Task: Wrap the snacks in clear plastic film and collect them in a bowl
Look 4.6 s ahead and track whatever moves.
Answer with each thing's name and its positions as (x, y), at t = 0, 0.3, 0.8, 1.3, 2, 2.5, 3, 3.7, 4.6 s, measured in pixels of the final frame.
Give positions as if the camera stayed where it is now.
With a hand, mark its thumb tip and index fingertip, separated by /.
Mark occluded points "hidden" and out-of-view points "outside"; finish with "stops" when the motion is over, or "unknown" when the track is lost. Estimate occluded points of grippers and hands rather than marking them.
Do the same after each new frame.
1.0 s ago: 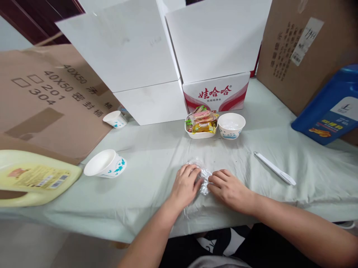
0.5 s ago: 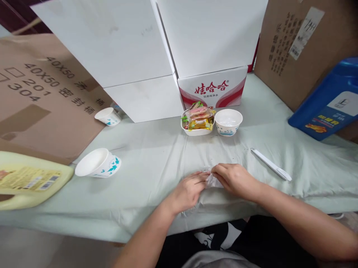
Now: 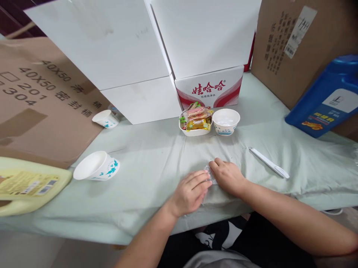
snack wrapped in clear plastic film: (211, 176) (216, 174) (205, 172) (219, 110) hidden hidden hidden hidden hidden
white paper bowl with teal print: (225, 122) (225, 122) (225, 122) (225, 122) (264, 107) (243, 78) (243, 78) hidden hidden
white tub of snack packets: (196, 121) (196, 121) (196, 121) (196, 121) (196, 121) (196, 121) (218, 121) (252, 87) (226, 85)
left hand: (204, 187)/(212, 182) (209, 189)/(214, 184) (203, 180)/(204, 184) (201, 181)/(203, 184) (199, 184)/(203, 186) (199, 184)/(203, 185) (198, 185)/(203, 185) (202, 186)/(204, 185) (112, 131)/(115, 126)
right hand: (213, 168)/(213, 169) (220, 160)/(218, 160) (211, 182)/(204, 175) (223, 111)/(223, 112) (275, 109)/(273, 111) (223, 118)/(218, 112) (237, 126)/(235, 124) (251, 105)/(254, 98) (160, 159)/(158, 161)

